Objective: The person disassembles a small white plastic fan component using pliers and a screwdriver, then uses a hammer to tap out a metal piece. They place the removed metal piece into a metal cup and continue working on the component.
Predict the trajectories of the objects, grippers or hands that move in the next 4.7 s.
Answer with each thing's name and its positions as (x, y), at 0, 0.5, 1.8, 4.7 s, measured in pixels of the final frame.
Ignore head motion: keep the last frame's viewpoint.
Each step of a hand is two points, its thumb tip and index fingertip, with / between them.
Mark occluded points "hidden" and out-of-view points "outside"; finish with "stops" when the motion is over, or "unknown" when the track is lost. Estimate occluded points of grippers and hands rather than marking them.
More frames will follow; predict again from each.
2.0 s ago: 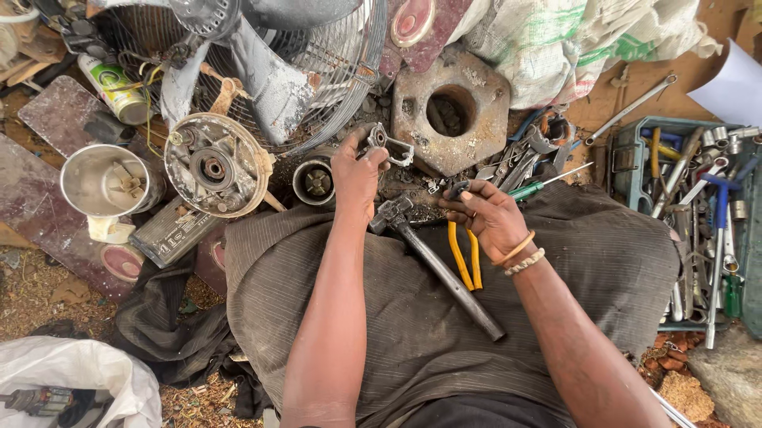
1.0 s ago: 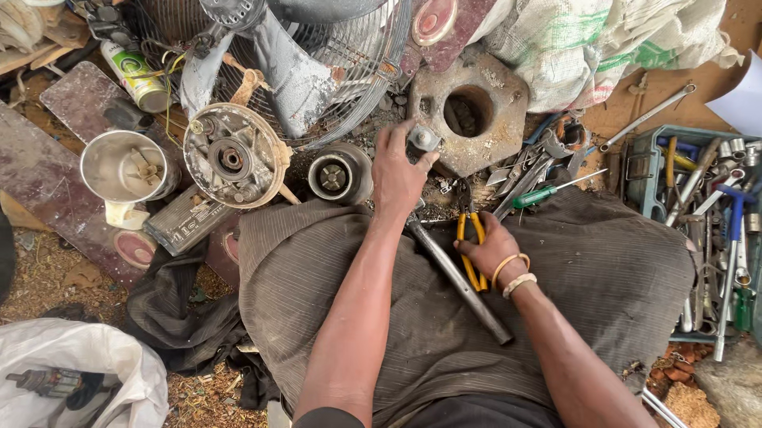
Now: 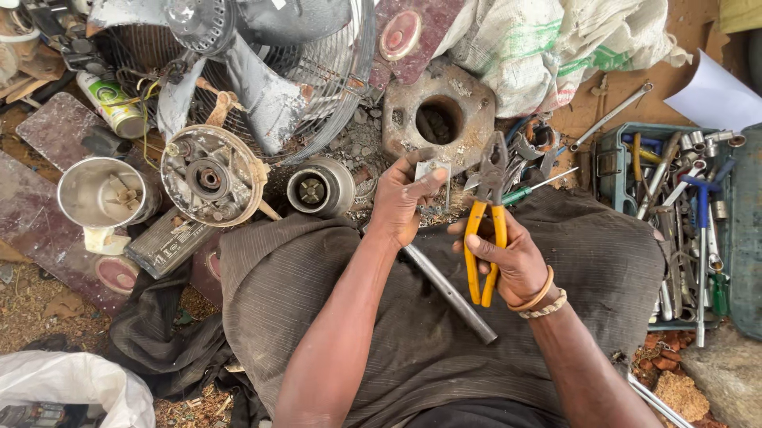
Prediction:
yellow-handled pliers: (487, 220) (496, 227) (471, 197) (466, 217)
left hand: (441, 175)/(434, 154) (444, 174)/(433, 140) (441, 178)/(426, 135) unknown
right hand: (471, 236)/(470, 205) (484, 232)/(478, 206) (467, 206)/(476, 179) (435, 204)/(414, 211)

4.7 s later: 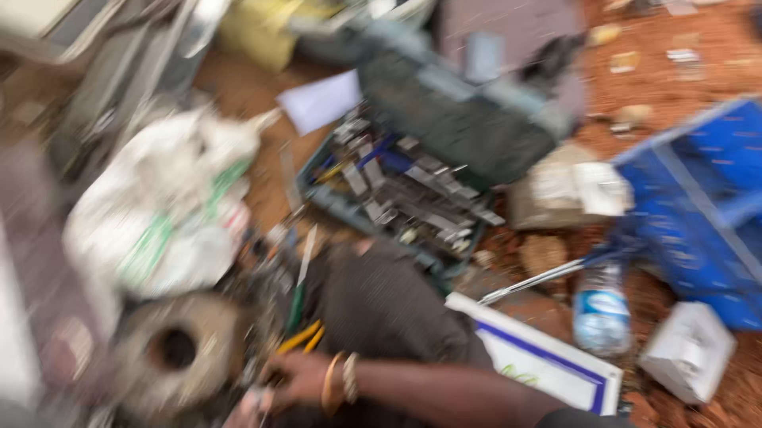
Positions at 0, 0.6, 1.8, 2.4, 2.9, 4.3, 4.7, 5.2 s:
small silver metal bracket housing: hidden hidden (202, 412) (182, 412) (200, 392) (194, 382) (196, 380) (197, 376)
yellow-handled pliers: (298, 342) (279, 361) stops
steel-handled hammer: outside outside outside outside (309, 426) (211, 406) stops
right hand: (261, 375)/(261, 392) (277, 381)/(277, 388) outside outside/(298, 401) outside/(307, 425) (244, 414)/(232, 369) (242, 404)/(229, 360) (237, 408)/(234, 371)

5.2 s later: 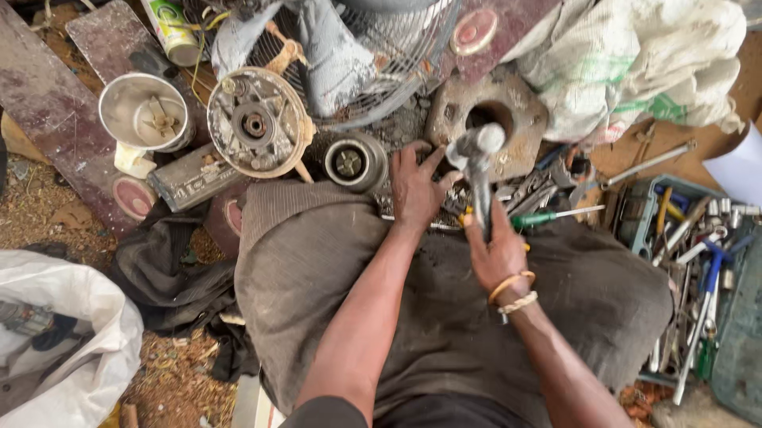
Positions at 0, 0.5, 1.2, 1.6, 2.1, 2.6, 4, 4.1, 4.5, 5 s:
steel-handled hammer: (480, 194) (483, 206) (546, 178) (509, 192) (504, 191) (487, 191) (646, 183) (486, 195) (687, 191) (723, 209)
right hand: (472, 214)/(491, 195) (468, 222)/(486, 202) (521, 221)/(541, 194) (497, 221)/(509, 206) (489, 220)/(495, 213) (478, 220)/(485, 206) (564, 210)/(569, 192) (497, 211)/(493, 203) (573, 227)/(580, 211) (614, 221)/(608, 207)

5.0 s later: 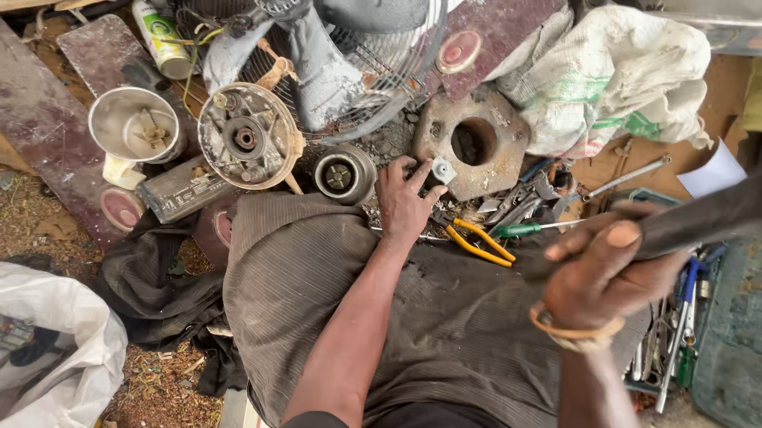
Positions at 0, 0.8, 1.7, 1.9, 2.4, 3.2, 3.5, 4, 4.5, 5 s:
steel-handled hammer: (685, 224) (492, 203) (585, 194) (502, 199) (487, 207) (637, 206) (492, 218) (488, 242) (487, 241) (593, 207)
right hand: (588, 234)/(582, 220) (483, 229)/(483, 244) (534, 224)/(523, 224) (494, 233)/(493, 249) (480, 233)/(478, 250) (550, 236)/(537, 236) (484, 234)/(477, 253) (493, 237)/(475, 258) (488, 239)/(474, 260) (535, 242)/(521, 244)

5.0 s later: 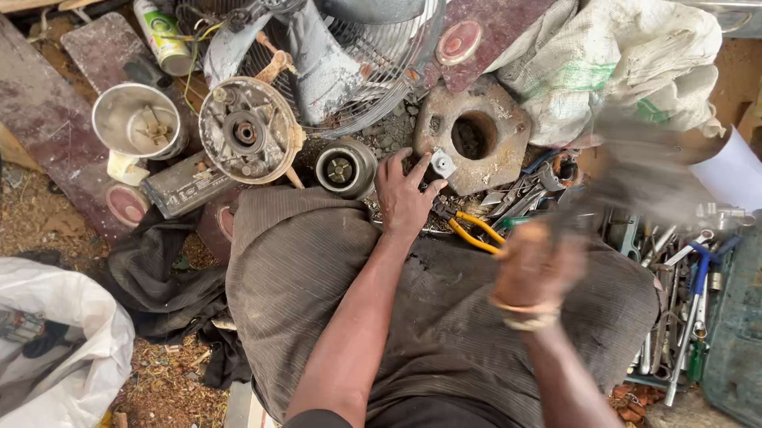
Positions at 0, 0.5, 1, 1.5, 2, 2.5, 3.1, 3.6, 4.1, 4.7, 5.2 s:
small silver metal bracket housing: (442, 164) (444, 165) (444, 165) (443, 166) (445, 167) (444, 170) (433, 131) stops
steel-handled hammer: (595, 196) (670, 210) (674, 187) (595, 178) (574, 183) (493, 231) (495, 235) (469, 168) (504, 156) (468, 176) (587, 142)
left hand: (443, 187)/(427, 158) (446, 187)/(431, 160) (447, 186)/(431, 158) (448, 185)/(431, 157) (449, 186)/(433, 155) (453, 189)/(433, 154) (433, 148)/(420, 109) (433, 151)/(425, 114) stops
right hand: (536, 233)/(522, 235) (584, 232)/(562, 232) (591, 234)/(570, 235) (554, 238)/(546, 240) (545, 232)/(536, 242) (491, 236)/(479, 256) (496, 233)/(480, 252) (466, 190)/(471, 204) (483, 188)/(489, 199) (479, 197)/(482, 209) (529, 188)/(527, 192)

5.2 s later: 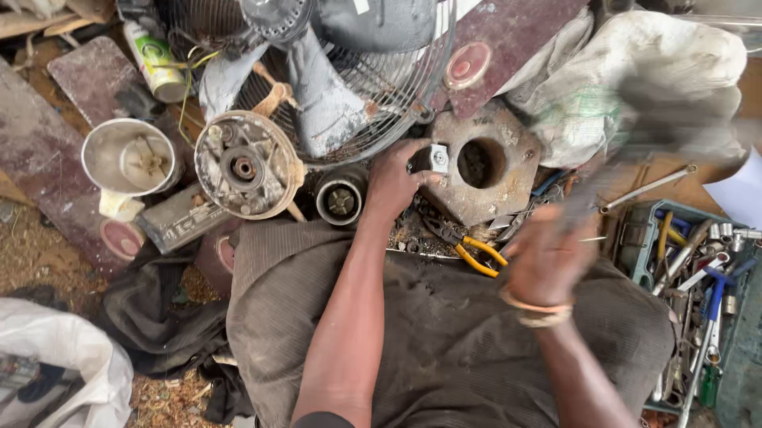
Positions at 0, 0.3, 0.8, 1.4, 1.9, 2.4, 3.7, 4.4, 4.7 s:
small silver metal bracket housing: (436, 158) (436, 156) (430, 152) (399, 188) (400, 167) (425, 182) (416, 169) (402, 165) (401, 164)
steel-handled hammer: (601, 178) (563, 192) (495, 261) (502, 292) stops
small metal pin piece: hidden hidden hidden (443, 155) (458, 167) (456, 201) hidden hidden hidden
left hand: (437, 179)/(427, 141) (439, 174)/(430, 138) (438, 167)/(423, 140) (391, 174)/(402, 173) (393, 156)/(401, 153) (409, 163)/(429, 167) (400, 153)/(410, 152) (381, 147)/(401, 148) (380, 148)/(400, 148)
right hand: (540, 221)/(537, 223) (536, 228)/(532, 234) (493, 273)/(483, 285) (442, 165)/(448, 140) (468, 168)/(468, 157) (458, 210)/(449, 185) (442, 215)/(455, 195) (449, 155)/(455, 149) (464, 150)/(465, 146)

